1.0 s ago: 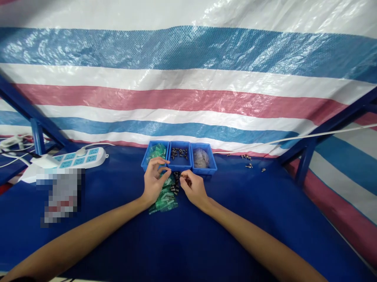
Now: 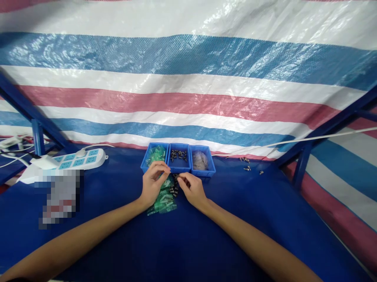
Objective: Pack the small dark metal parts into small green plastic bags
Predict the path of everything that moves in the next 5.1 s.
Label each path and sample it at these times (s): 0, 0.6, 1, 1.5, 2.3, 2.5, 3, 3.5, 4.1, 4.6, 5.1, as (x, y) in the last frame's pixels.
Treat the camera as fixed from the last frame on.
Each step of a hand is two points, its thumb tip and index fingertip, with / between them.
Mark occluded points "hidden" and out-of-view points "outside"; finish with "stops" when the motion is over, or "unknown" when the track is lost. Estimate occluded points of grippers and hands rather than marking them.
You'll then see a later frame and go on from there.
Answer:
left hand: (170, 171)/(170, 172) (171, 174)/(176, 171) (176, 179)/(178, 175) (174, 176)/(175, 172) (175, 178)/(178, 174) (175, 179)/(177, 174) (172, 174)/(177, 170) (173, 176)/(175, 171) (173, 176)/(175, 172) stops

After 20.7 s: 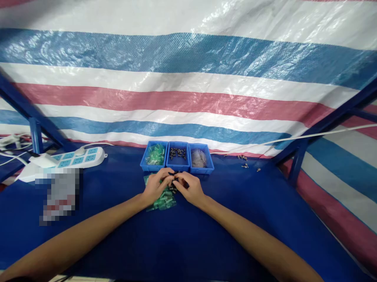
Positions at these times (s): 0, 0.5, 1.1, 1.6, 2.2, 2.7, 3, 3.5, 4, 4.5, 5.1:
small dark metal part: (174, 176) (208, 157) hidden hidden hidden hidden hidden hidden hidden hidden hidden
right hand: (175, 182)/(174, 179) (207, 157)/(205, 151) (182, 177)/(180, 175) (182, 177)/(180, 173) (179, 173)/(179, 173) (180, 173)/(179, 172) (182, 173)/(178, 175) (180, 174)/(178, 180) (180, 174)/(180, 180) (180, 174)/(179, 180) (176, 179)/(174, 176)

